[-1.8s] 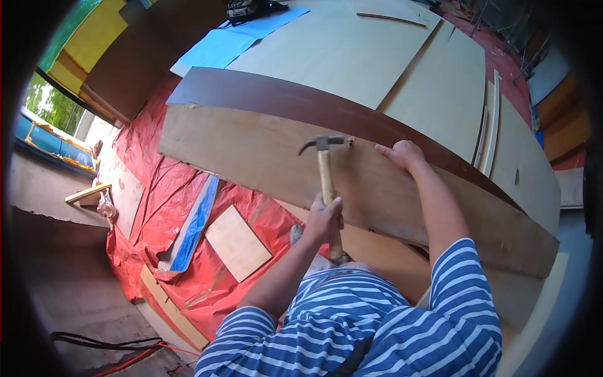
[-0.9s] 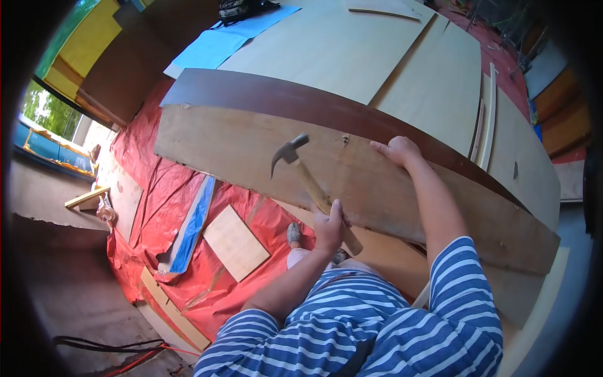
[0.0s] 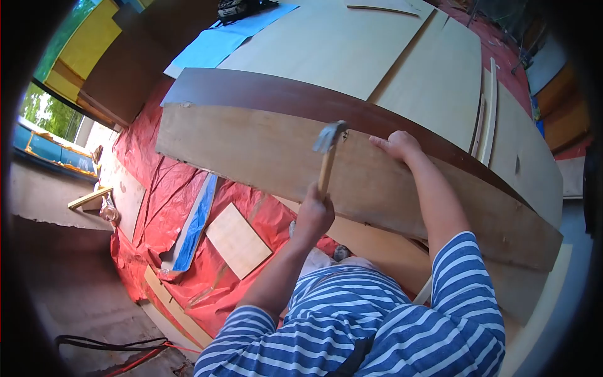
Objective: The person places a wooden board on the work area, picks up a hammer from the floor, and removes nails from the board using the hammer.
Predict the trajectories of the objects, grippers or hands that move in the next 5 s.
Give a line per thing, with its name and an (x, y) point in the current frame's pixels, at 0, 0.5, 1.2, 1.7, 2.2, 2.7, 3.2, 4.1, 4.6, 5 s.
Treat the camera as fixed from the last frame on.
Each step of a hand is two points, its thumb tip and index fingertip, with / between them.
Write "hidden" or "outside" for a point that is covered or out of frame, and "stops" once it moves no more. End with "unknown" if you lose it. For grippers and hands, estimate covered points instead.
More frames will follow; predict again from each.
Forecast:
claw hammer with wooden handle: (326, 170) (326, 166) (292, 214) (278, 253) (287, 227) (282, 237) (295, 254) (299, 234) (280, 231) (281, 255)
long light wooden board: (360, 177) (358, 178) (357, 172) (343, 168) stops
left hand: (327, 196)/(319, 185) (328, 193)/(319, 181) (298, 241)/(290, 231) (273, 283)/(269, 272) (267, 247)/(269, 235) (285, 257)/(283, 247) (293, 275)/(293, 263) (311, 231)/(307, 234) (294, 246)/(287, 246) (292, 266)/(290, 264)
right hand: (373, 140)/(395, 152) (372, 141)/(395, 152) (375, 138)/(395, 138) (404, 203)/(423, 180) (383, 200)/(412, 169) (380, 186)/(413, 160) (380, 188)/(408, 161) (372, 173)/(394, 143) unknown

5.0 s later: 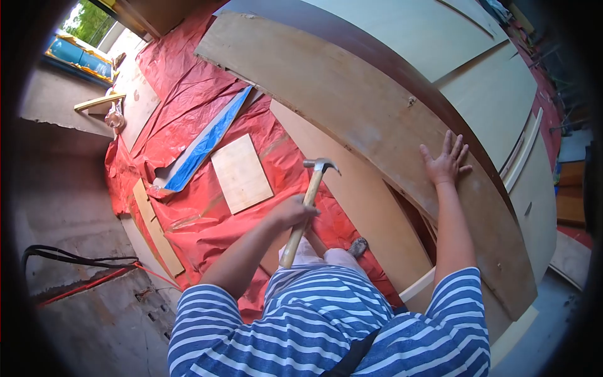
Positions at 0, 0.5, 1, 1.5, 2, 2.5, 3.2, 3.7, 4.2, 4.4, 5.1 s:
claw hammer with wooden handle: (310, 196) (319, 192) (323, 165) (320, 168) (328, 158) (340, 152) (329, 176) (364, 218) (378, 256) (371, 260) (377, 210)
long light wooden board: (388, 132) (388, 132) (388, 132) (388, 132) (393, 129) (400, 136) (394, 133) (414, 148) stops
left hand: (319, 211)/(315, 209) (315, 207)/(317, 204) (317, 177)/(311, 168) (318, 172)/(315, 182) (332, 160)/(319, 180) (347, 161)/(324, 171) (329, 182)/(321, 189) (361, 234)/(354, 224) (368, 271)/(363, 258) (359, 275)/(357, 264) (359, 221)/(361, 210)
right hand: (424, 149)/(451, 132) (354, 176)/(357, 186) (356, 161)/(361, 179) (346, 170)/(378, 136) (381, 167)/(417, 129) (386, 166)/(421, 131) (384, 167)/(418, 130) (404, 152)/(416, 141) (410, 238)/(410, 240) (407, 237)/(417, 220) (403, 215)/(405, 221)

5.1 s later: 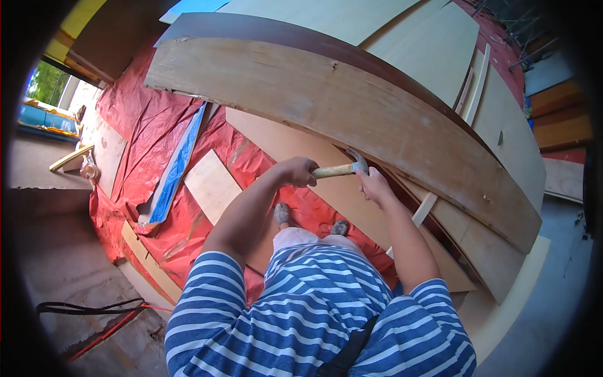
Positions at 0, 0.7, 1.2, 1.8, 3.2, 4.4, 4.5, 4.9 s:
claw hammer with wooden handle: (330, 172) (341, 191) (338, 177) (335, 180) (344, 179) (332, 172) (335, 173) (332, 192)
left hand: (313, 185)/(315, 176) (345, 211)/(338, 201) (349, 183)/(341, 182) (346, 185)/(342, 186) (354, 175)/(350, 181) (343, 175)/(334, 174) (344, 176)/(336, 175) (339, 197)/(330, 194)
right hand: (357, 169)/(364, 176) (360, 155)/(366, 170) (392, 143)/(411, 110) (395, 144)/(413, 111) unknown

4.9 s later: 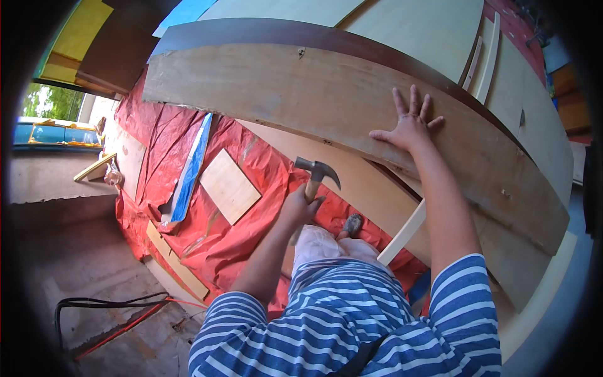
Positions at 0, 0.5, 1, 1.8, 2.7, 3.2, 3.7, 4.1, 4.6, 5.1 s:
claw hammer with wooden handle: (311, 191) (275, 171) (277, 169) (312, 179) (389, 210) (389, 214) (400, 211) (402, 213) (380, 223) (382, 204)
long light wooden board: (344, 102) (343, 99) (339, 98) (358, 103) (401, 125) (452, 145) (453, 145) (417, 126) (408, 122) (404, 118)
left hand: (319, 197)/(309, 193) (288, 172)/(291, 167) (284, 179)/(288, 177) (308, 194)/(302, 184) (395, 191)/(382, 194) (396, 192)/(390, 195) (405, 189)/(395, 192) (411, 194)/(398, 197) (397, 218)/(387, 215) (393, 205)/(382, 196)
right hand: (378, 137)/(400, 91) (378, 137)/(399, 89) (379, 138)/(398, 89) (403, 133)/(417, 90) (475, 207)/(473, 167) stops

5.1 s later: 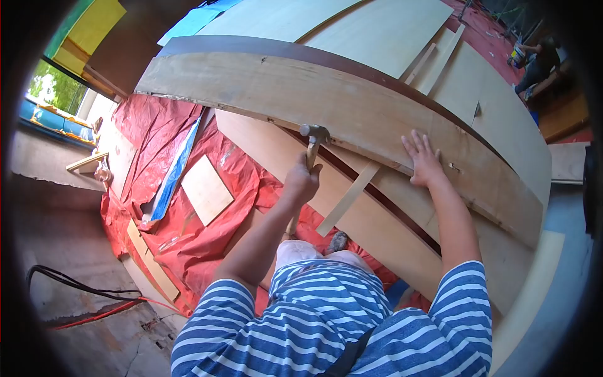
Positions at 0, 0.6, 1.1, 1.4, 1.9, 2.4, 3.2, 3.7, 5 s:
claw hammer with wooden handle: (308, 165) (322, 146) (332, 134) (308, 166) (306, 172) (240, 165) (248, 170) (266, 174) (212, 146)
long light wooden board: (344, 108) (347, 113) (355, 117) (351, 116) (347, 115) (342, 113) (364, 119) (364, 119) (310, 82)
left hand: (318, 165)/(308, 158) (315, 161)/(309, 149) (319, 144)/(312, 144) (325, 157)/(317, 159) (323, 168)/(313, 170) (240, 182)/(241, 176) (252, 182)/(256, 172) (276, 177)/(277, 168) (215, 133)/(213, 137)
right hand: (417, 179)/(404, 137) (415, 178)/(405, 138) (394, 166)/(407, 135) unknown

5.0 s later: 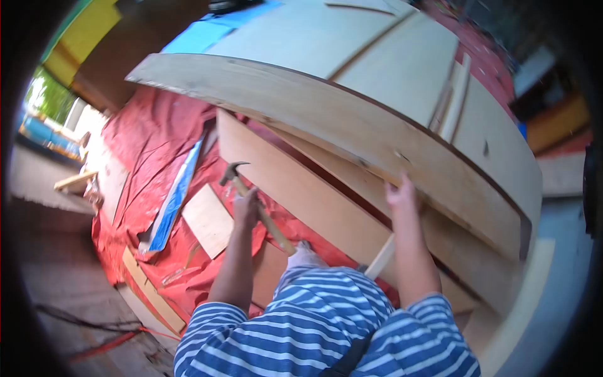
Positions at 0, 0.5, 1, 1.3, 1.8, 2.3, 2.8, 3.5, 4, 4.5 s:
claw hammer with wooden handle: (253, 202) (301, 214) (336, 207) (327, 204) (272, 188) (310, 204) (328, 243) (340, 207) (338, 183) (354, 189)
long light wooden board: (334, 120) (346, 134) (373, 152) (349, 140) (345, 139) (341, 137) (341, 137) (346, 139) (353, 148) (355, 149)
small metal nail: hidden hidden hidden hidden hidden (356, 189) (367, 247) hidden hidden hidden
left hand: (256, 187)/(252, 191) (312, 202)/(306, 203) (347, 190)/(338, 187) (342, 190)/(334, 191) (273, 196)/(273, 188) (327, 208)/(323, 197) (343, 246)/(332, 233) (346, 201)/(343, 201) (344, 176)/(342, 181) (356, 196)/(350, 182)
right hand: (406, 171)/(400, 175) (424, 174)/(445, 171) (429, 187)/(453, 178) (423, 183)/(450, 175) unknown

